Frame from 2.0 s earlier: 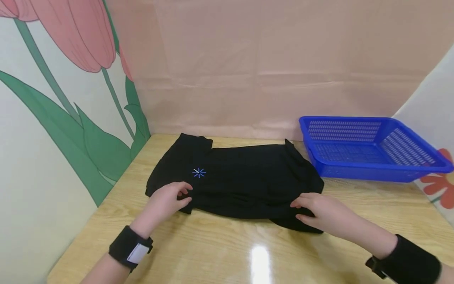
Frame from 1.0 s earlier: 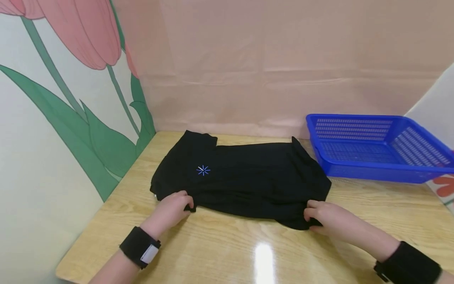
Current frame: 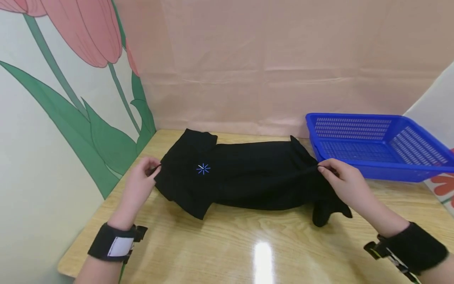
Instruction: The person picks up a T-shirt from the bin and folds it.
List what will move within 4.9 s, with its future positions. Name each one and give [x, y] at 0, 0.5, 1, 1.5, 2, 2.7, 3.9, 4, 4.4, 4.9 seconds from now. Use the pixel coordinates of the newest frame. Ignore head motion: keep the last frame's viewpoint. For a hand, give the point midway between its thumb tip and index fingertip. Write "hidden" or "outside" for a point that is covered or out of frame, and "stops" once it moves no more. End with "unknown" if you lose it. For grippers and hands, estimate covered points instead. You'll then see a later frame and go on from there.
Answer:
black T-shirt: [245, 177] [245, 177] [245, 185] [244, 195] [244, 196] [244, 196] [245, 198] [245, 200] [246, 204] [247, 205]
left hand: [172, 166] [163, 165] [154, 187] [155, 205] [172, 213] [194, 223] unknown
right hand: [331, 168] [337, 160] [336, 186] [327, 212] [331, 210] [336, 221] [366, 252] [369, 255] [363, 258] [323, 192]

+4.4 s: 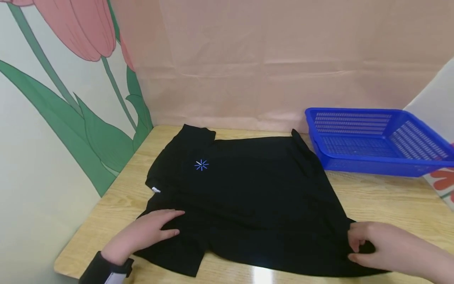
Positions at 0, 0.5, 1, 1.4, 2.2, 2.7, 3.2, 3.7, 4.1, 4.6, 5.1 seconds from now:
black T-shirt: [245, 201] [246, 203] [246, 203] [246, 202] [247, 196] [248, 191] [248, 187] [247, 184] [247, 182] stops
left hand: [194, 222] [207, 185] [218, 173] [220, 180] [225, 166] [227, 160] unknown
right hand: [362, 255] [322, 189] [296, 171] [291, 179] [291, 169] [292, 164] unknown

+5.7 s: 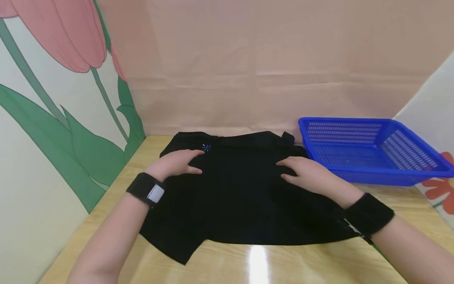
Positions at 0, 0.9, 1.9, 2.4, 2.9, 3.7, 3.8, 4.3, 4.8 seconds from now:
black T-shirt: [241, 189] [240, 190] [240, 188] [240, 186] [240, 186] [240, 198] [240, 195] [236, 186] [236, 184]
left hand: [215, 162] [178, 240] [177, 234] [177, 221] [172, 221] [156, 248] [158, 246] [158, 198] [172, 168]
right hand: [291, 171] [336, 240] [341, 228] [340, 212] [352, 197] [359, 215] [362, 211] [341, 184] [333, 174]

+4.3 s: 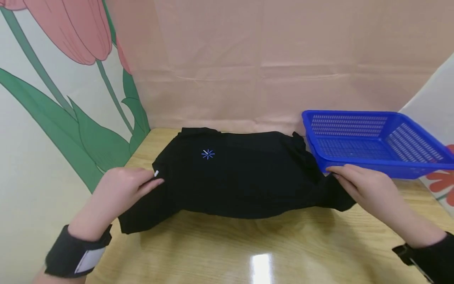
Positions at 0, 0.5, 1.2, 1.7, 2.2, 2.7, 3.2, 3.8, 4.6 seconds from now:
left hand: [164, 187] [177, 159] [183, 156] [198, 176] [188, 194] [185, 196] [179, 197] unknown
right hand: [344, 175] [336, 166] [326, 157] [329, 163] [347, 197] [338, 195] [345, 210] [336, 216] [360, 184]

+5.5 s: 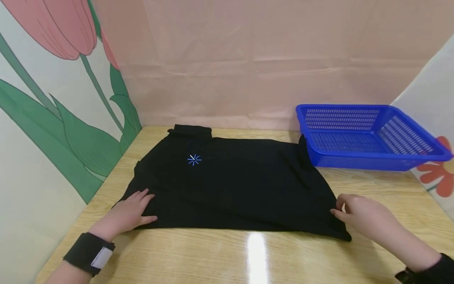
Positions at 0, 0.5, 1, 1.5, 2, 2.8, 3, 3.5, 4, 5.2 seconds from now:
black T-shirt: [230, 185] [229, 186] [226, 186] [220, 190] [217, 191] [221, 191] [221, 191] [219, 193] [221, 197] [220, 192]
left hand: [167, 207] [180, 198] [174, 201] [166, 205] [162, 208] [186, 141] [192, 135] [203, 130] [208, 131] [195, 118]
right hand: [345, 213] [307, 206] [305, 209] [297, 213] [296, 215] [277, 151] [275, 147] [280, 144] [287, 148] [289, 138]

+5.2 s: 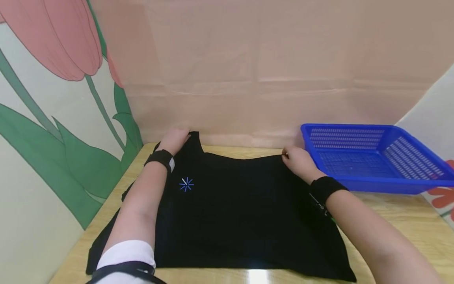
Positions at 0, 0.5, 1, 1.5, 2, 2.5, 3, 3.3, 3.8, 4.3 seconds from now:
black T-shirt: [223, 211] [222, 209] [218, 217] [220, 223] stops
left hand: [200, 135] [186, 136] [170, 162] [168, 204] [157, 218] [144, 225] [147, 202] [146, 188] [147, 191] [144, 185]
right hand: [295, 155] [293, 158] [296, 178] [304, 199] [307, 200] [312, 199] [319, 202] [328, 203] [332, 197] [330, 196]

